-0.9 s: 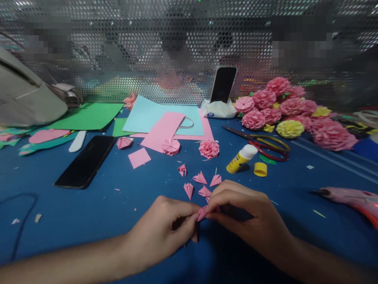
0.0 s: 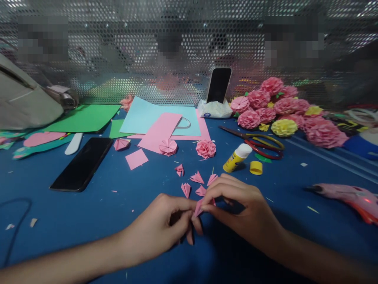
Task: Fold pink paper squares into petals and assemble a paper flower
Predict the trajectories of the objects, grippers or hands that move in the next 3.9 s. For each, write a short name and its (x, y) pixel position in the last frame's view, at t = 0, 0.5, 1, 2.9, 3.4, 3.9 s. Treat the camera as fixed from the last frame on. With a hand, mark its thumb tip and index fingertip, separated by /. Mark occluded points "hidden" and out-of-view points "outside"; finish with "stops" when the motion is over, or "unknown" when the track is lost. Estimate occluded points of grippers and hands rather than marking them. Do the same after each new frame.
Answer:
small folded pink paper: (198, 208) (203, 215) hidden (204, 236) (204, 236) (205, 240)
left hand: (196, 216)/(208, 235) (203, 214)/(205, 237) (208, 223)/(202, 252) unknown
right hand: (202, 204)/(204, 207) (199, 216)/(205, 207) (207, 231)/(210, 239) (207, 231)/(220, 241) (205, 230)/(217, 240) (218, 243)/(222, 253)

